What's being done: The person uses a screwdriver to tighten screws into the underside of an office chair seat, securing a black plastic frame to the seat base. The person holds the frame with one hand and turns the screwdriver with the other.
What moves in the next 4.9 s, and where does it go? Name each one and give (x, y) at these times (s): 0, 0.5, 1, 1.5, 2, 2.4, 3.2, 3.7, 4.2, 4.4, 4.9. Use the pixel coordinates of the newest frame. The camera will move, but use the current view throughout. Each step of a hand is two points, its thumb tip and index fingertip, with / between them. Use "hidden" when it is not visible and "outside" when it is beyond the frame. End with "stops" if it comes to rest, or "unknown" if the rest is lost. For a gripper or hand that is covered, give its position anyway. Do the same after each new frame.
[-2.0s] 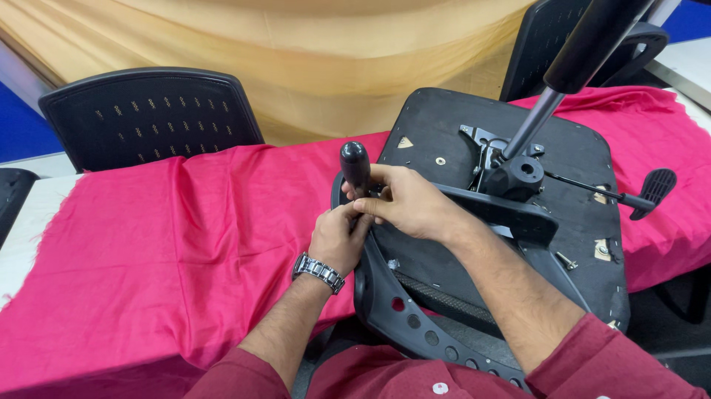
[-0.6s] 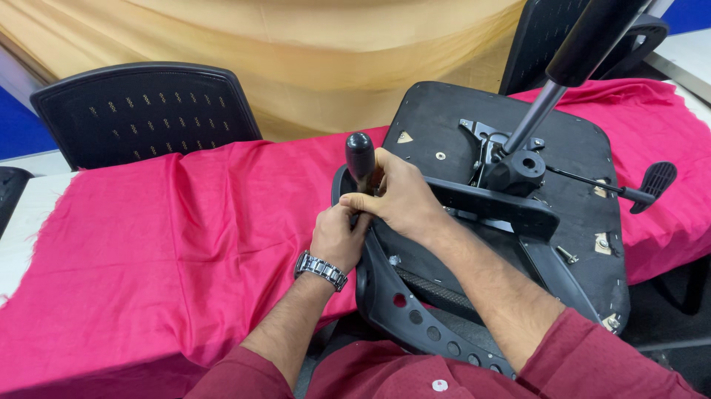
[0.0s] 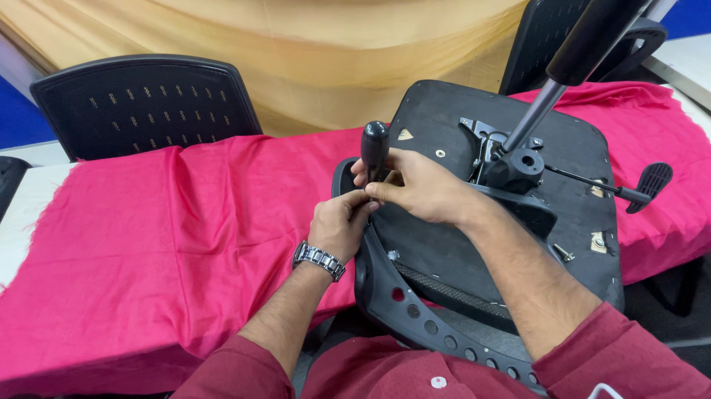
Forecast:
black-handled screwdriver: (374, 161) (369, 162) (373, 159) (378, 161) (373, 165) (374, 165) (410, 136) (407, 144) (386, 139) (387, 173) (383, 185)
black plastic armrest frame with holes: (408, 305) (406, 307) (406, 305) (405, 306) (406, 308) (405, 307) (404, 298) (404, 296) (404, 305) (404, 314) (396, 317)
left hand: (373, 206)/(372, 196) (373, 201)/(377, 191) (374, 202)/(378, 198) (376, 206)/(372, 205) (372, 207)/(366, 204) (373, 207)/(368, 205) (381, 208)/(381, 202) (381, 207)/(381, 204) (345, 185)/(352, 189) (338, 180)/(350, 190) (335, 187)/(346, 202)
right hand: (362, 190)/(357, 174) (364, 192)/(362, 175) (360, 189)/(370, 173) (359, 192)/(377, 176) (353, 198)/(372, 181) (352, 199)/(374, 188) (411, 154)/(413, 149) (406, 157)/(407, 141) (374, 153)/(381, 162) (376, 188)/(382, 196) (371, 200)/(373, 207)

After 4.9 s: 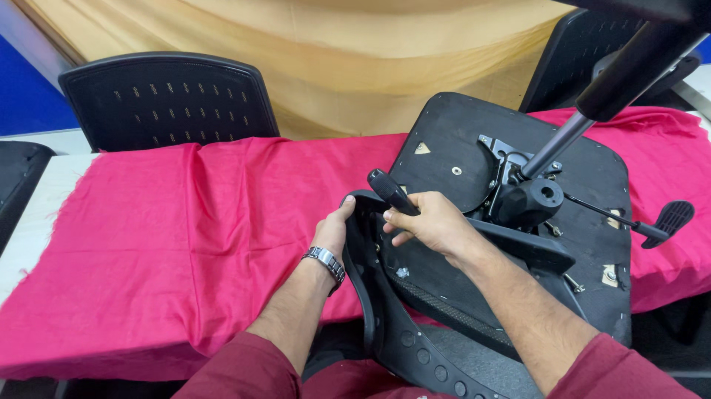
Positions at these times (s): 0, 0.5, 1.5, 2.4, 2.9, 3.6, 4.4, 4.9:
black-handled screwdriver: (400, 199) (385, 201) (354, 244) (380, 240) (443, 202) (419, 222) (414, 227) (413, 225)
black plastic armrest frame with holes: (402, 332) (409, 342) (511, 345) (491, 215) (484, 162) stops
left hand: (349, 196)/(358, 211) (337, 206)/(356, 213) (306, 220)/(322, 255) (322, 249)/(365, 265) (406, 236)/(418, 237) (420, 245)/(428, 248) stops
right hand: (386, 215)/(387, 221) (371, 213)/(372, 219) (338, 254)/(340, 233) (387, 253)/(394, 244) (439, 217)/(446, 206) (429, 239)/(436, 235) (428, 241)/(427, 231) (429, 239)/(429, 231)

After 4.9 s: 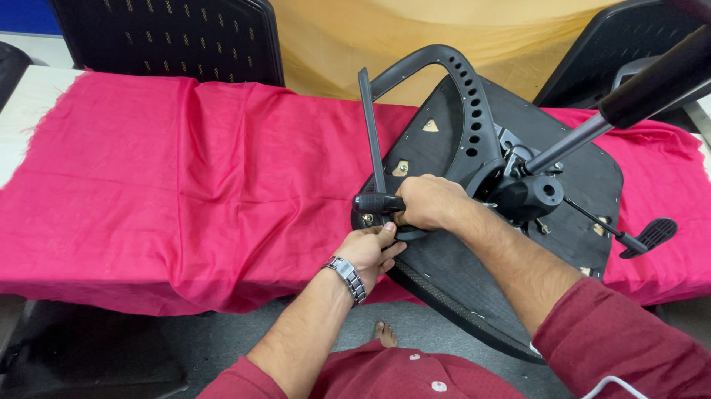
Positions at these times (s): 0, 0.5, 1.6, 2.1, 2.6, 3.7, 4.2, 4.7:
black-handled screwdriver: (388, 204) (391, 195) (440, 141) (437, 142) (420, 158) (447, 162) (435, 193) (433, 216)
left hand: (395, 224)/(401, 228) (391, 221)/(399, 224) (391, 226)/(401, 233) (388, 226)/(398, 233) (388, 228)/(396, 235) (394, 239)/(368, 206) (409, 234)/(401, 223) (408, 241)/(401, 223)
right hand: (401, 221)/(402, 213) (397, 216)/(402, 206) (434, 145)/(421, 149) (430, 149)/(416, 153) (407, 171)/(400, 170) (434, 173)/(426, 173) (410, 212)/(409, 206) (409, 236)/(409, 219)

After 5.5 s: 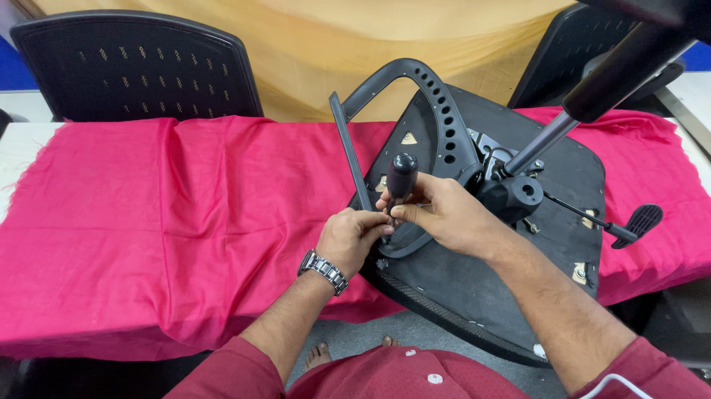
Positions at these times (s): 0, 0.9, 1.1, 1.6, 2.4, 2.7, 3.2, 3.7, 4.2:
black-handled screwdriver: (400, 185) (392, 192) (391, 191) (381, 205) (434, 258) (429, 275) (419, 285) (396, 291) (392, 291)
left hand: (393, 228)/(392, 218) (390, 233)/(386, 227) (388, 233)/(392, 225) (386, 239)/(388, 230) (392, 258)/(385, 227) (392, 260)/(387, 228) (393, 261)/(390, 237) (387, 261)/(395, 249) (390, 262)/(398, 250)
right hand: (393, 211)/(383, 192) (385, 222)/(387, 200) (389, 218)/(381, 201) (387, 229)/(371, 209) (408, 261)/(417, 244) (404, 277)/(412, 256) (398, 282)/(401, 261) (396, 283)/(383, 261) (395, 282)/(389, 261)

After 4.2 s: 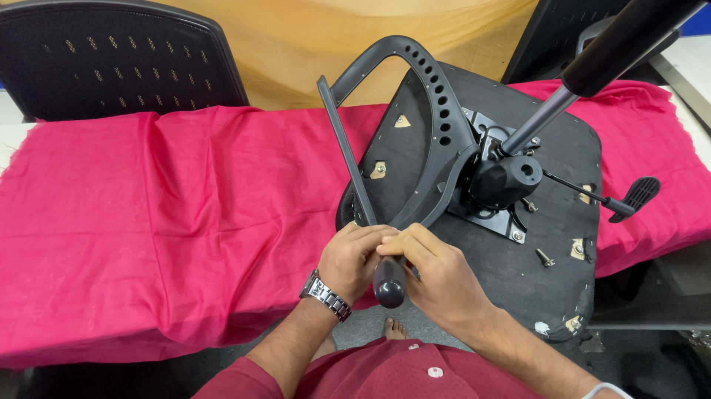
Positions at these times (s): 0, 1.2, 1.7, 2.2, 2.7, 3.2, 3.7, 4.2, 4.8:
black-handled screwdriver: (389, 277) (391, 276) (385, 263) (387, 244) (372, 237) (444, 209) (444, 227) (436, 228) (454, 220)
left hand: (385, 247)/(393, 234) (385, 245)/(392, 232) (380, 240)/(377, 237) (382, 239)/(390, 231) (374, 240)/(378, 236) (394, 239)/(373, 201) (387, 235)/(379, 208) (383, 232)/(379, 209) (393, 235)/(387, 209)
right hand: (391, 268)/(384, 247) (404, 267)/(384, 245) (390, 260)/(378, 237) (388, 246)/(381, 226) (380, 246)/(377, 226) (412, 219)/(418, 206) (412, 235)/(422, 220) (404, 236)/(416, 220) (409, 230)/(420, 213)

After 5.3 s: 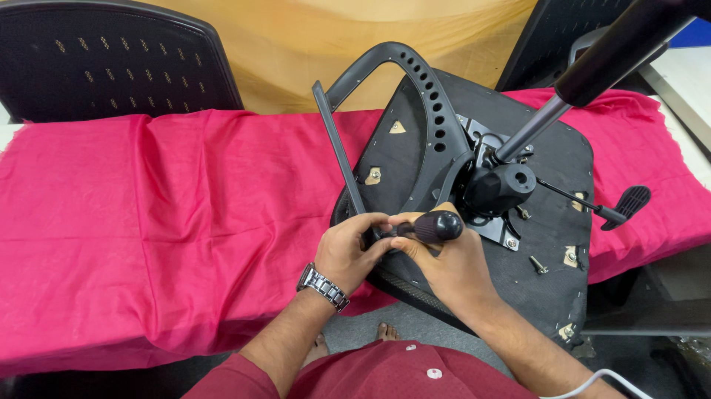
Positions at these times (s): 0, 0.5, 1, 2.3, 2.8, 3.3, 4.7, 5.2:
black-handled screwdriver: (429, 227) (416, 240) (396, 233) (396, 238) (390, 224) (405, 222) stops
right hand: (392, 243)/(403, 225) (384, 254)/(393, 228) (373, 248)/(390, 229) (371, 254)/(381, 231) (373, 245)/(395, 223) (372, 243)/(397, 224) (374, 247)/(393, 217) (376, 245)/(383, 223)

